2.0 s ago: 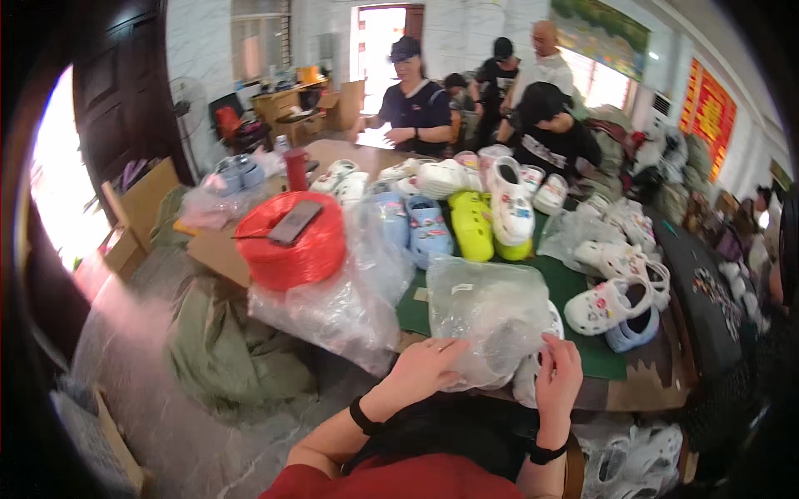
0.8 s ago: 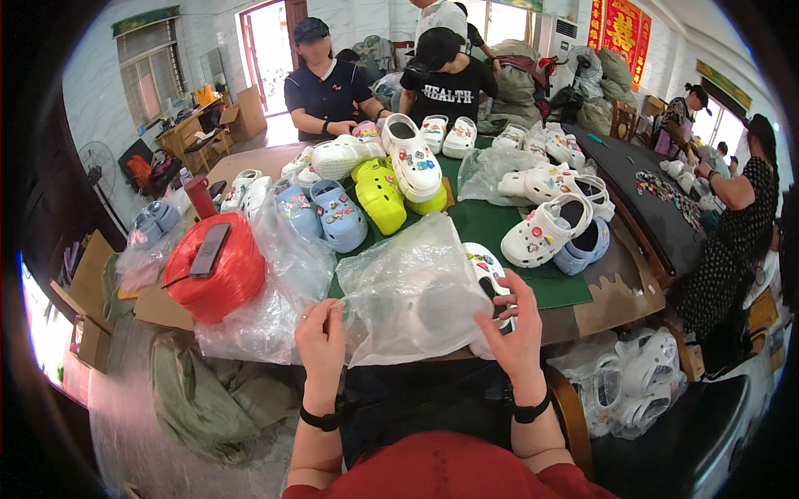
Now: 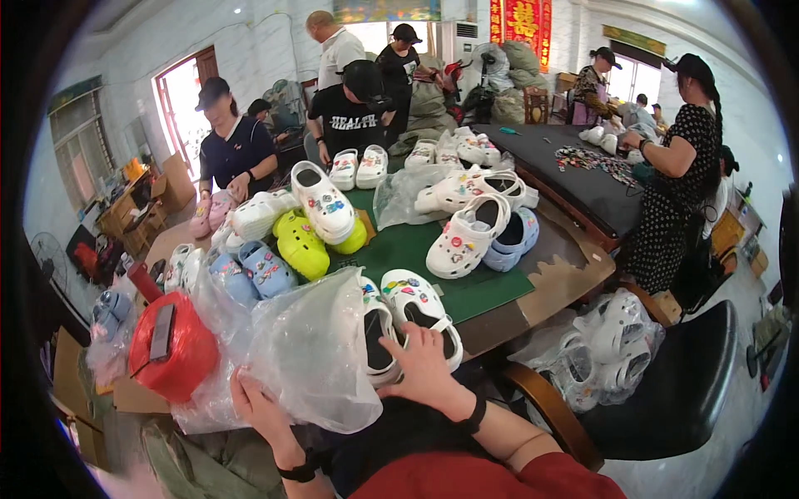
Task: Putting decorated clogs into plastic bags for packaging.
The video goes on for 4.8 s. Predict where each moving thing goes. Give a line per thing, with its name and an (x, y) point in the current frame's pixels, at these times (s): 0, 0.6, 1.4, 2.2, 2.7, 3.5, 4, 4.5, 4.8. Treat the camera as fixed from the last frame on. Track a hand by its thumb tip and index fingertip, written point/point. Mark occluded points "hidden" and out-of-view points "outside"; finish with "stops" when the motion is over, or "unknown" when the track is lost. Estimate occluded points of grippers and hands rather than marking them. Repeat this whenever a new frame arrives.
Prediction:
clear plastic bag: (315, 352) (323, 344) (328, 336) (352, 325) (367, 327) (356, 292) stops
pair of white clogs with colorful charms: (402, 322) (406, 310) (401, 298) (426, 296) (538, 279) (429, 403) (429, 365) (423, 365) (432, 342)
left hand: (242, 373)/(249, 363) (260, 376)/(264, 366) (287, 381)/(289, 373) (303, 368)/(303, 361) (282, 345)/(286, 338) (340, 303)/(343, 286) (354, 345)/(349, 324) (361, 342)/(358, 327) (401, 372)/(404, 355)
right hand: (381, 388)/(384, 339) (377, 364)/(400, 308) (393, 337)/(392, 304) (437, 286)/(433, 273) (568, 288)/(575, 289) (486, 371)/(488, 362) (472, 348)/(472, 345) (463, 358)/(461, 351) (461, 345)/(461, 340)

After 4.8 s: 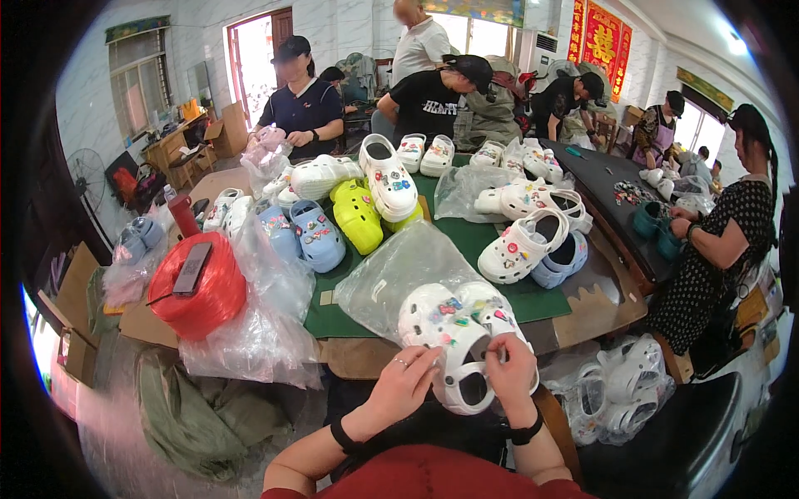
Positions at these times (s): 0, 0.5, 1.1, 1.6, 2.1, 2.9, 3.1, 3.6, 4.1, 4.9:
clear plastic bag: (402, 277) (381, 276) (379, 273) (389, 272) (388, 270) (393, 281) (392, 282) (399, 279) (396, 287) (400, 300)
pair of white clogs with colorful charms: (464, 343) (422, 337) (421, 341) (410, 332) (408, 331) (404, 334) (403, 334) (402, 329) stops
left hand: (429, 365)/(437, 348) (379, 338)/(387, 329) (400, 398)/(364, 337) (381, 376)/(357, 330) (386, 393)/(355, 336) (388, 379)/(343, 321) (387, 386)/(346, 331) (386, 387)/(349, 345) (385, 373)/(354, 354) (350, 360)/(348, 343)
right hand: (491, 352)/(493, 347) (427, 355)/(438, 331) (474, 325)/(482, 305) (466, 326)/(466, 325) (466, 335)/(466, 327) (474, 325)/(465, 325) (463, 335)/(461, 330) (467, 339)/(465, 337) (446, 372)/(452, 343) (443, 402)/(457, 362)

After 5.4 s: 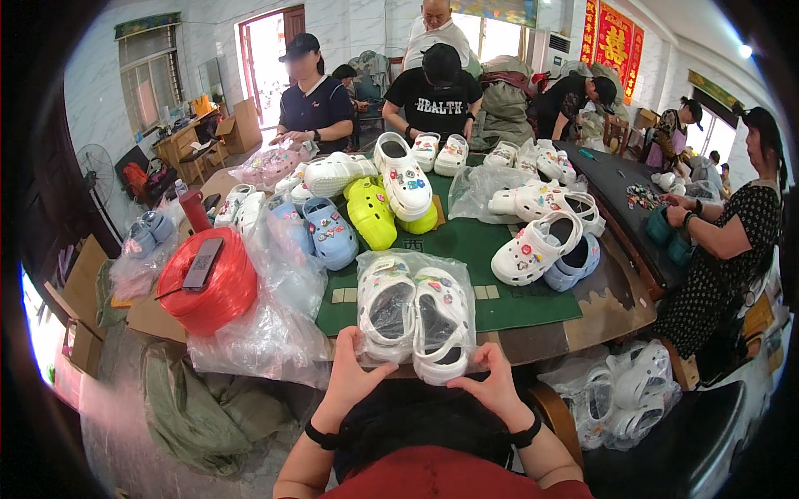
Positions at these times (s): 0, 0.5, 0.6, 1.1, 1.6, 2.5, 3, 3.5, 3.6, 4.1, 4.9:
clear plastic bag: (416, 309) (421, 313) (421, 315) (427, 310) (446, 320) (432, 319) (602, 309) (651, 387) (651, 386) (644, 391) (644, 391)
pair of white clogs with colorful charms: (415, 317) (419, 301) (418, 301) (428, 301) (448, 307) (437, 304) (613, 297) (656, 383) (656, 383) (646, 390) (646, 390)
left hand: (392, 364)/(363, 336) (389, 358)/(368, 352) (387, 356)/(367, 355) (394, 362)/(374, 359) (344, 381)/(351, 343) (388, 407)/(363, 350) (385, 409)/(364, 357) (374, 396)/(364, 361) (373, 395)/(364, 361) (376, 395)/(368, 366) (378, 391)/(370, 369)
right hand: (448, 383)/(473, 362) (471, 358)/(485, 360) (469, 356)/(484, 353) (478, 360)/(482, 354) (460, 396)/(473, 349) (411, 359)/(407, 338) (580, 360)/(606, 346) (616, 398)/(646, 381) (612, 396)/(645, 381) (544, 297)/(559, 271) (551, 219)/(559, 215)

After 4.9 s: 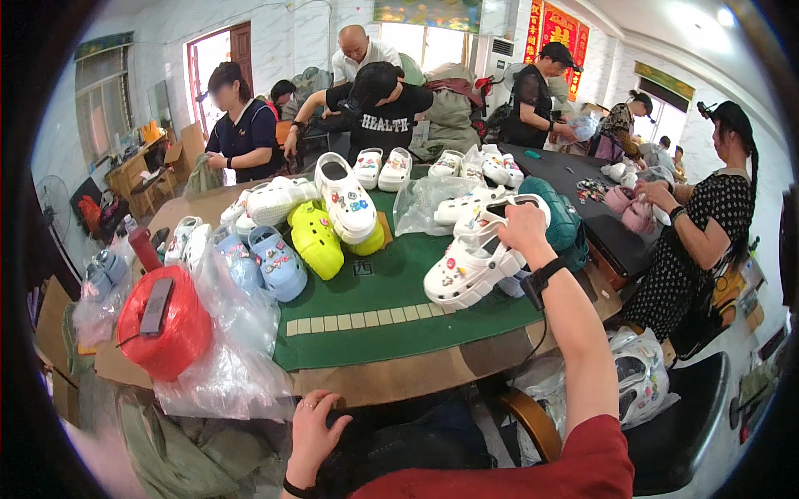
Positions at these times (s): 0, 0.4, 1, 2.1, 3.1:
pair of white clogs with round red charm: (481, 256) (402, 312) (389, 331) (398, 331) (395, 327)
left hand: (349, 419)/(336, 398) (354, 422)/(338, 395) (398, 381)/(369, 330) (392, 401)/(364, 359) (393, 403)/(343, 352)
right hand: (504, 226)/(512, 221) (426, 283)/(438, 280) (423, 402)/(440, 366) (418, 346)/(415, 337) (476, 443)/(476, 443)

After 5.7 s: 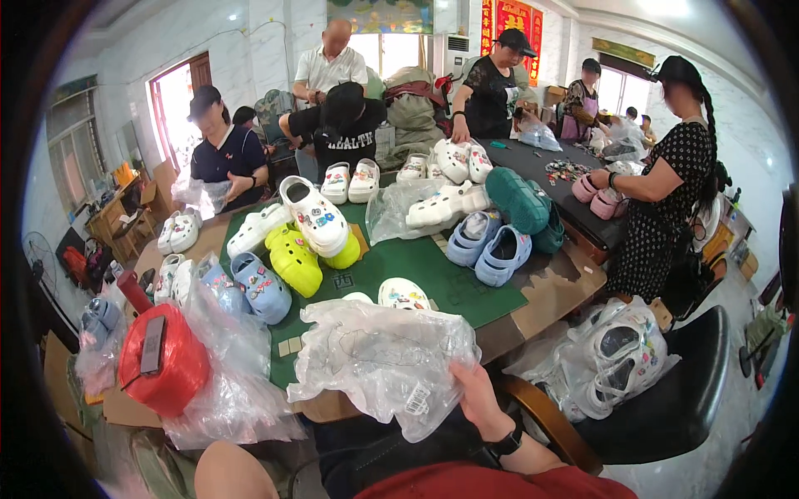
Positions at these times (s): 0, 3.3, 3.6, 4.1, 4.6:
pair of white clogs with round red charm: (393, 299) (393, 299) (393, 299) (393, 299) (381, 335)
crumpled clear plastic bag with barcode: (385, 362) (377, 354) (361, 349) (365, 372) (246, 262)
right hand: (453, 364)/(445, 351) (444, 357)/(438, 342) (397, 370)/(399, 345) (411, 417)/(405, 391) (380, 347)/(403, 330)

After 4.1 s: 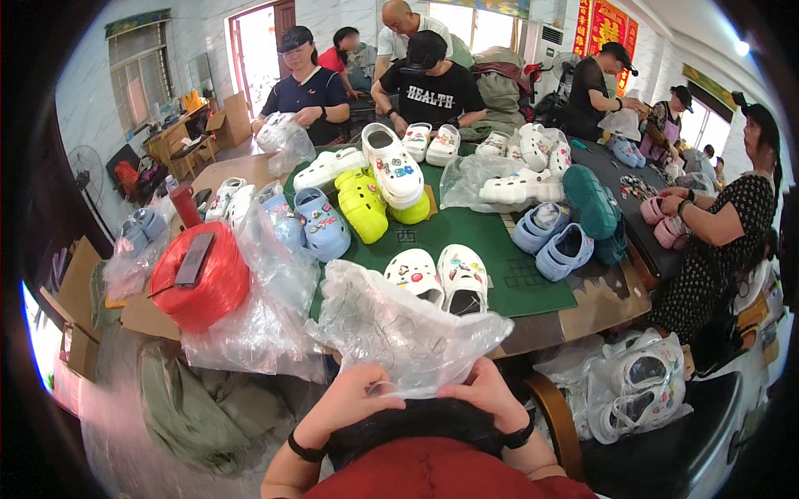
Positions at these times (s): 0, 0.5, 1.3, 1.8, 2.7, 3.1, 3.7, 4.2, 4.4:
pair of white clogs with round red charm: (437, 279) (433, 300) (552, 318) (522, 353) (446, 373) (450, 359) (448, 339) (412, 328) (417, 331)
crumpled clear plastic bag with barcode: (406, 334) (319, 196) (410, 290) (401, 289) (402, 269) (399, 271) (393, 278) (367, 283) (369, 282)
left hand: (396, 400)/(384, 392) (299, 290)/(287, 279) (408, 345)/(398, 332) (396, 333)/(407, 306) (380, 311)/(380, 298) (378, 323)/(375, 309) (423, 373)/(426, 369) (396, 386)/(382, 352) (413, 417)/(397, 359)
right hand: (437, 390)/(438, 364) (426, 314)/(451, 303) (565, 336)/(569, 331) (539, 362)/(539, 336) (473, 378)/(462, 353) (479, 361)/(474, 347) (462, 349)/(470, 338) (428, 367)/(436, 346) (480, 332)/(479, 311)

